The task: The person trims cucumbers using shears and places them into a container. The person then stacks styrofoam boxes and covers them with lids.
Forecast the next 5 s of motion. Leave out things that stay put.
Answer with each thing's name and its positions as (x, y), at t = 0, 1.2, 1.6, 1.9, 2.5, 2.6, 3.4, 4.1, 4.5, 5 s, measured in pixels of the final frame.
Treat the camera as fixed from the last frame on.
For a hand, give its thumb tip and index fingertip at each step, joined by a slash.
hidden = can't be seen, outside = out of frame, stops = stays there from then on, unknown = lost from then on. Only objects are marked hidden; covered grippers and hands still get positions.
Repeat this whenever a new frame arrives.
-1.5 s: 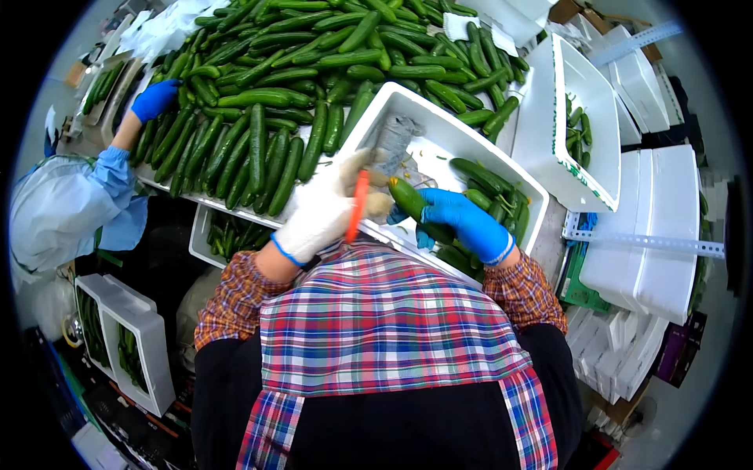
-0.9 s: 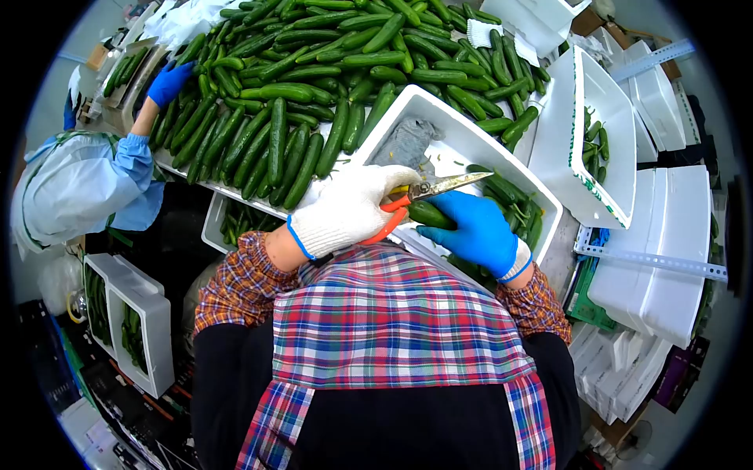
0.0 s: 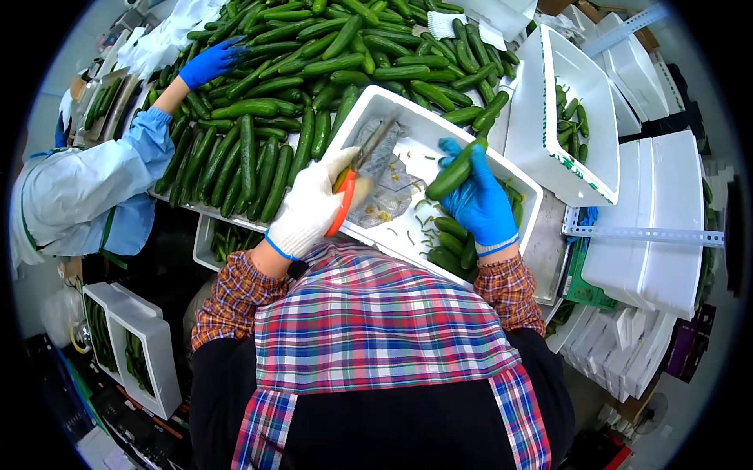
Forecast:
shears with orange and yellow handles: (352, 172) (399, 178) (354, 174) (338, 170) (358, 178) (358, 178) (357, 181) (401, 180) (402, 191) (387, 193)
green cucumber: (456, 169) (433, 195) (444, 132) (378, 44) (377, 52) stops
pair of dark green cucumbers: hidden (487, 216) (487, 216) (487, 216) (487, 216) (481, 219) (375, 156) (459, 180) (465, 193) (484, 200)
left hand: (365, 183)/(361, 157) (422, 202)/(414, 155) (375, 187)/(368, 164) (362, 180)/(357, 158) (377, 191)/(373, 168) unknown
right hand: (464, 160)/(444, 145) (430, 202)/(420, 171) (459, 121)/(434, 106) (456, 60)/(426, 55) (482, 243)/(509, 237) (474, 235)/(503, 229) (463, 209)/(448, 180) (469, 169)/(443, 152) (461, 190)/(449, 166) (458, 201)/(451, 159)

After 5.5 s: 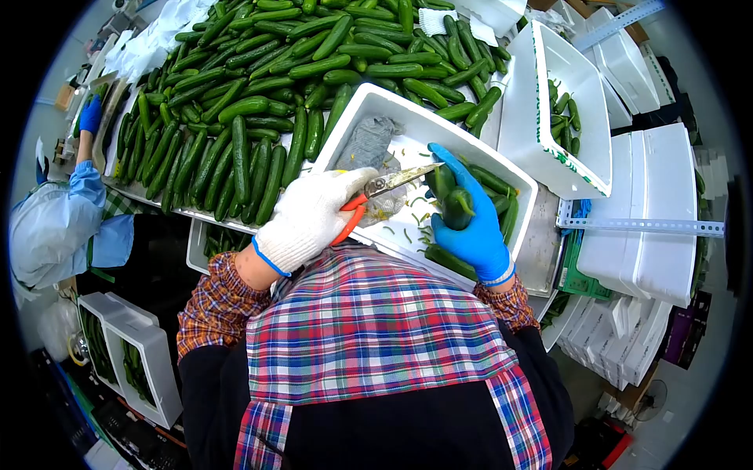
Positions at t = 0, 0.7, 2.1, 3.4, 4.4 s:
shears with orange and yellow handles: (365, 195) (365, 198) (325, 186) (342, 189) (333, 185)
pair of dark green cucumbers: (453, 197) (459, 183) hidden hidden hidden
left hand: (355, 208)/(367, 175) (366, 211)/(373, 174) (348, 177)/(347, 156) (368, 192)/(371, 168) (357, 179)/(358, 159)
right hand: (439, 218)/(437, 154) (442, 210)/(449, 154) (315, 13)/(296, 19) (442, 165)/(443, 163) (425, 206)/(424, 193)

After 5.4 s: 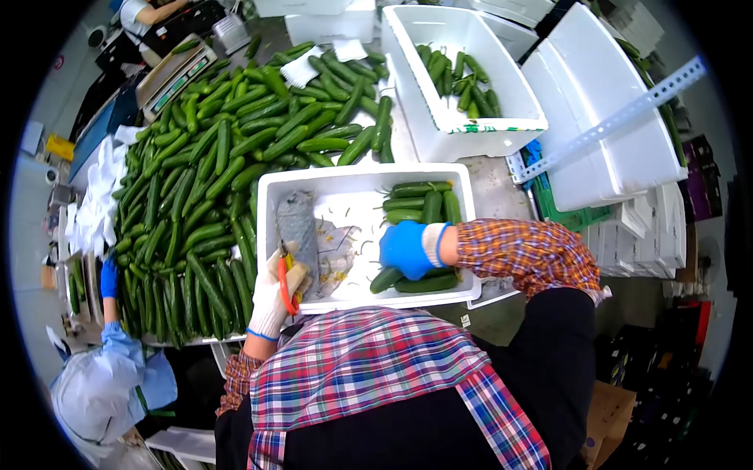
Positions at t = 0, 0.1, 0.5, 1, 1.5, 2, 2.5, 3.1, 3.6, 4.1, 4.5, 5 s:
shears with orange and yellow handles: (285, 270) (285, 267) (273, 264) (274, 263) (274, 266) (292, 255) (293, 256) (302, 256) (317, 260) (287, 263) (301, 248) (313, 250)
pair of green cucumbers: hidden hidden (335, 234) (334, 198) (329, 203) (352, 211) (366, 211) (365, 213) (360, 213) (374, 211) (348, 241) (348, 251)
left hand: (303, 266)/(293, 248) (303, 265)/(295, 247) (291, 262)/(279, 243) (291, 263)/(278, 243) (295, 263)/(285, 249) (314, 259)/(298, 233) (287, 266)/(286, 232) (292, 271)/(295, 235) (307, 267)/(313, 236) (305, 265)/(283, 233) (325, 262)/(301, 220) (316, 263)/(305, 234)
right hand: (406, 268)/(397, 263) (405, 263)/(394, 254) (323, 235)/(313, 219) (341, 211)/(337, 190) (322, 216)/(313, 207) (349, 197)/(324, 194) (370, 190)/(343, 185) (372, 191)/(344, 186) (367, 195)/(343, 186) (359, 212)/(351, 187) (347, 250)/(330, 220) (349, 256)/(332, 229)

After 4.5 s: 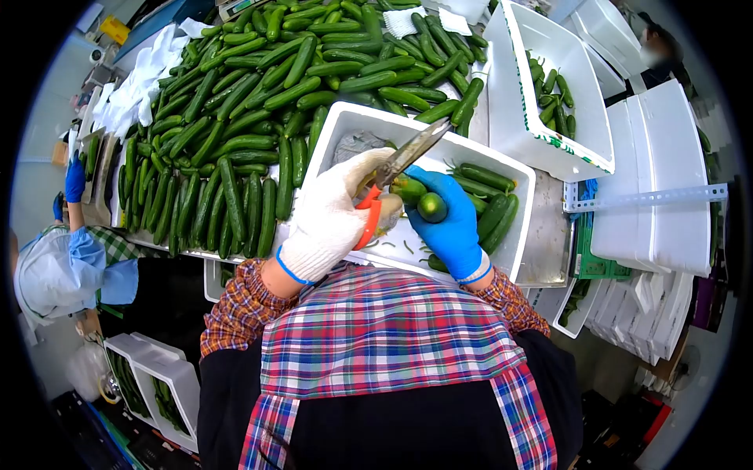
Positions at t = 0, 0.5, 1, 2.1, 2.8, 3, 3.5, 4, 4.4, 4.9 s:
shears with orange and yellow handles: (376, 186) (383, 194) (355, 192) (327, 208) (324, 198) (321, 198) (322, 201) (347, 211) (357, 201) (362, 194)
pair of green cucumbers: (420, 197) (414, 209) (426, 208) (336, 89) hidden hidden hidden hidden hidden hidden
pair of green cucumbers: hidden hidden hidden hidden (421, 193) (413, 182) (434, 204) (449, 177) stops
left hand: (398, 208)/(386, 156) (381, 208)/(379, 174) (376, 207)/(371, 176) (349, 211)/(340, 185) (347, 201)/(337, 177) (346, 202)/(335, 177) (346, 201)/(336, 176) (365, 212)/(361, 179) (340, 206)/(364, 173) (343, 202)/(367, 167)
right hand: (413, 207)/(411, 169) (410, 215)/(408, 179) (407, 218)/(404, 181) (335, 69)/(321, 76) (398, 168)/(412, 162) (391, 172)/(403, 157) (435, 208)/(431, 197) (455, 162)/(429, 150) (460, 157)/(436, 142) (460, 160)/(437, 146)

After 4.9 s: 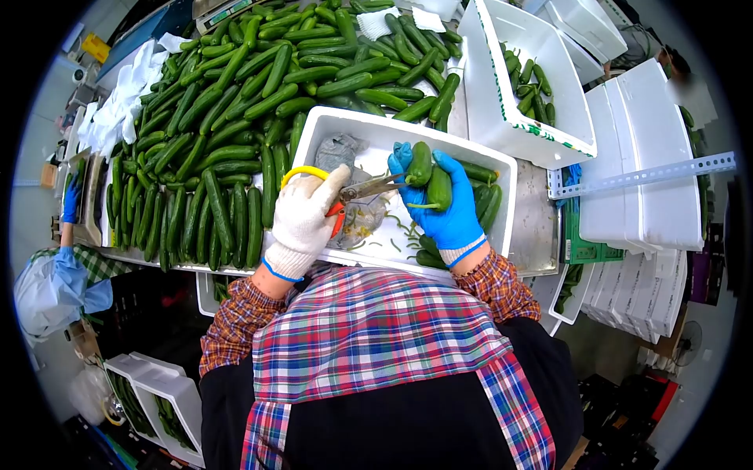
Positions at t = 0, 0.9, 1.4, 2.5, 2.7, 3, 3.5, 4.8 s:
shears with orange and yellow handles: (344, 196) (364, 217) (369, 211) (373, 186) (375, 196) (373, 207) (339, 188) (327, 191)
pair of green cucumbers: (429, 176) (425, 172) (419, 175) (413, 202) (406, 208) (399, 221) (402, 219) (417, 189)
left hand: (325, 205)/(346, 169) (350, 226)/(371, 189) (363, 214)/(378, 176) (384, 200)/(378, 166) (383, 214)/(378, 177) (374, 224)/(374, 191) (362, 204)/(356, 172) (344, 199)/(335, 172)
right hand: (438, 155)/(414, 143) (438, 152)/(411, 139) (434, 153)/(410, 140) (404, 213)/(398, 175) (404, 218)/(399, 184) (402, 231)/(389, 199) (400, 240)/(377, 207) (415, 182)/(390, 168)

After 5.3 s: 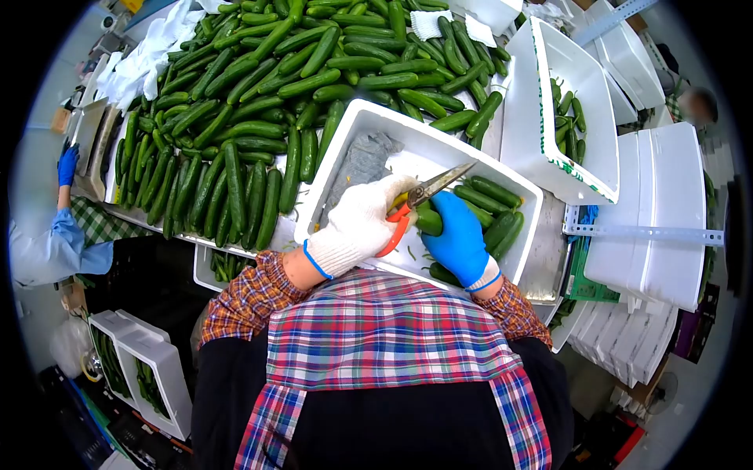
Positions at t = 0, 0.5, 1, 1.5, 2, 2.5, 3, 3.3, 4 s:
shears with orange and yellow handles: (407, 204) (350, 210) (349, 203) (353, 195) (324, 188) (339, 176) (327, 186) (336, 189) (334, 191)
pair of green cucumbers: (429, 220) (382, 90) (337, 20) hidden hidden hidden hidden hidden hidden
left hand: (413, 219)/(410, 186) (365, 216)/(359, 183) (362, 202)/(355, 177) (361, 194)/(359, 173) (338, 189)/(343, 165) (339, 179)/(339, 157) (323, 166)/(346, 156) (355, 185)/(351, 160) (356, 205)/(349, 173)
right hand: (424, 226)/(423, 186) (383, 65)/(362, 68) (329, 15)/(325, 9) (325, 11)/(313, 12) (240, 13)/(242, 12) (239, 29)/(245, 27) (279, 22)/(285, 22) (410, 106)/(405, 111) (412, 204)/(417, 199)

